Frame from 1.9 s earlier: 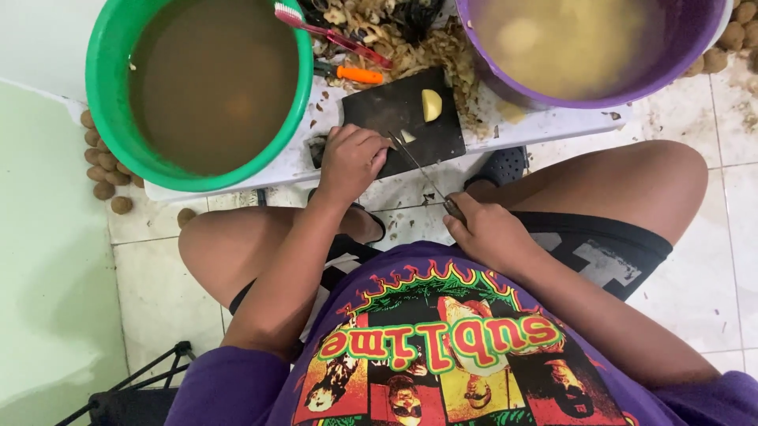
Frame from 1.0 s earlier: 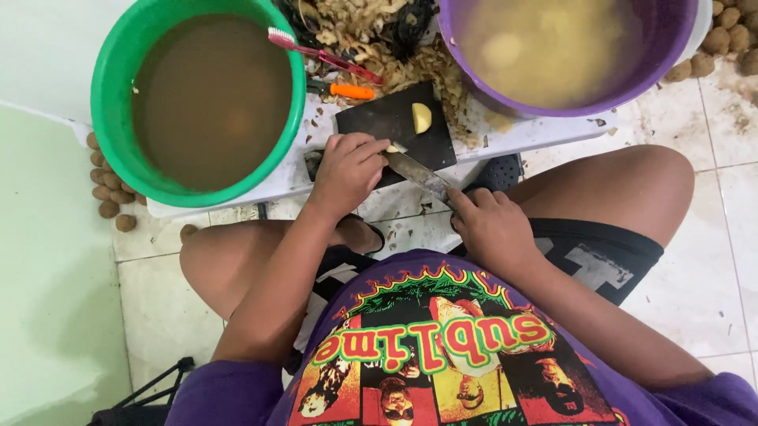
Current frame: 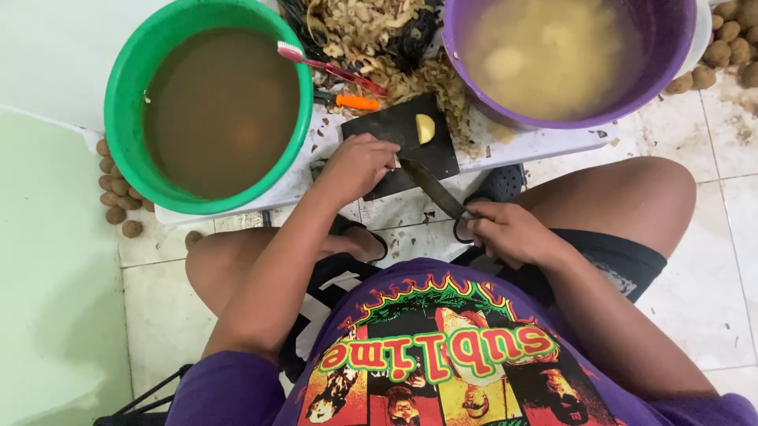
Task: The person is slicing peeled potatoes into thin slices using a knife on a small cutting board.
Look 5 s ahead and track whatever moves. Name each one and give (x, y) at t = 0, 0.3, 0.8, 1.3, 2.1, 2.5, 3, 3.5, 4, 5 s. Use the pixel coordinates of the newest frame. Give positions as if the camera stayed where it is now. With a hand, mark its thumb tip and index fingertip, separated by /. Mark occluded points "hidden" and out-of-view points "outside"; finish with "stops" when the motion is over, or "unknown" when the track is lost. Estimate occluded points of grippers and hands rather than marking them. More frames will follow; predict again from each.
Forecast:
kitchen knife with dark handle: (441, 194) (436, 194) (433, 192) (431, 196) (437, 196) (449, 212) (436, 190) (471, 157) (454, 162) (454, 159)
bunch of thin potato slices: (394, 163) (394, 165) (430, 137) (495, 84) hidden hidden hidden hidden hidden hidden
left hand: (387, 168)/(389, 167) (385, 170)/(390, 170) (388, 173)/(389, 171) (490, 109)/(471, 59) (439, 171)/(444, 164) (414, 195)/(461, 160) (420, 136)/(387, 73) (433, 150)/(424, 123) (412, 147)/(404, 133) (422, 154)/(419, 138)
right hand: (475, 228)/(461, 216) (475, 222)/(460, 213) (475, 222)/(460, 212) (470, 227)/(457, 215) (473, 224)/(459, 211) (474, 225)/(455, 211) (474, 224)/(459, 211) (487, 202)/(479, 188) (467, 206)/(471, 176) (470, 206)/(475, 178)

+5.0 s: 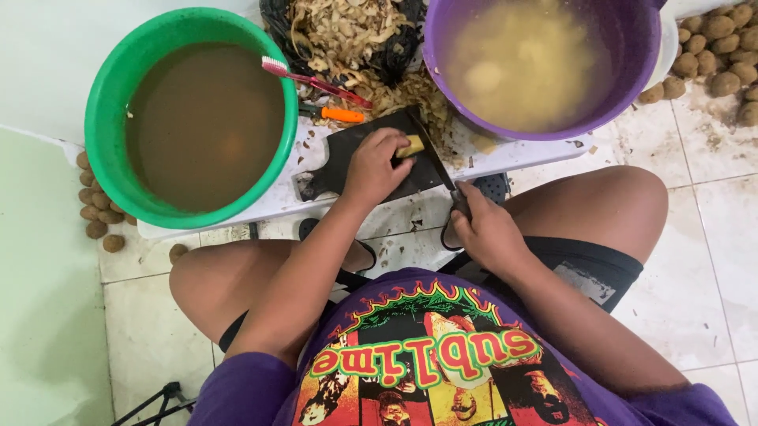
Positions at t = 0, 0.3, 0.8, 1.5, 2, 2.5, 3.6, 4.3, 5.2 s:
kitchen knife with dark handle: (441, 167) (442, 166) (435, 170) (433, 170) (429, 177) (420, 169) (404, 193) (408, 184) (417, 182)
peeled potato wedge: (410, 146) (415, 159) (409, 147) (412, 144) (403, 145) (376, 159) (370, 156) (369, 162) (378, 152)
left hand: (409, 162)/(406, 146) (411, 172)/(409, 167) (408, 157)/(403, 148) (405, 155)/(404, 148) (406, 156)/(401, 142) (371, 170)/(373, 154) (372, 170)/(366, 157) (367, 172)/(367, 160) (375, 160)/(378, 150)
right hand: (456, 213)/(461, 185) (458, 212)/(461, 181) (453, 215)/(457, 184) (452, 216)/(458, 191) (442, 216)/(452, 198) (435, 216)/(443, 192) (424, 226)/(434, 211) (426, 219)/(434, 203) (443, 224)/(445, 193)

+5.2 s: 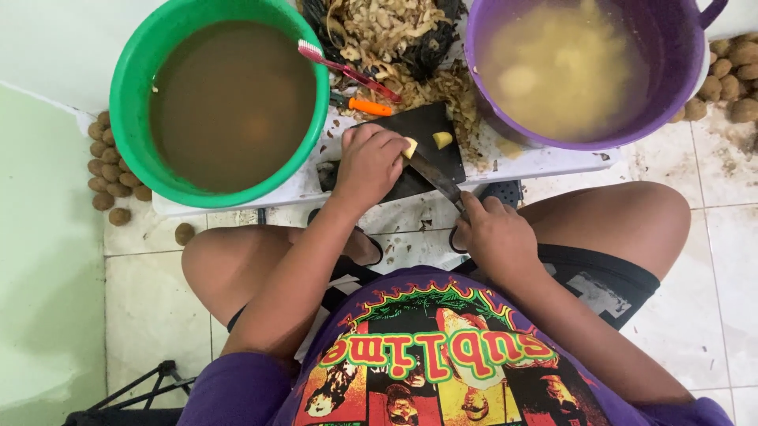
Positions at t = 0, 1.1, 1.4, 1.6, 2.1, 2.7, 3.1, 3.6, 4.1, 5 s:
kitchen knife with dark handle: (441, 181) (459, 175) (446, 177) (439, 184) (425, 195) (424, 195) (423, 196) (430, 205) stops
peeled potato wedge: (407, 147) (403, 159) (396, 163) (389, 164) (394, 166) (399, 167) (397, 169) stops
left hand: (402, 155)/(406, 145) (420, 166)/(406, 139) (401, 170)/(397, 154) (394, 174)/(390, 162) (395, 175)/(394, 171) (395, 177)/(395, 172) (397, 175)/(396, 171) (397, 175)/(395, 165) (396, 175)/(400, 167) (395, 178)/(393, 173)
right hand: (463, 224)/(468, 195) (469, 224)/(482, 198) (460, 227)/(471, 200) (457, 232)/(466, 205) (441, 234)/(447, 211) (441, 233)/(444, 207) (441, 233)/(445, 208) (451, 248)/(456, 222) (450, 244)/(455, 217) (452, 242)/(456, 217)

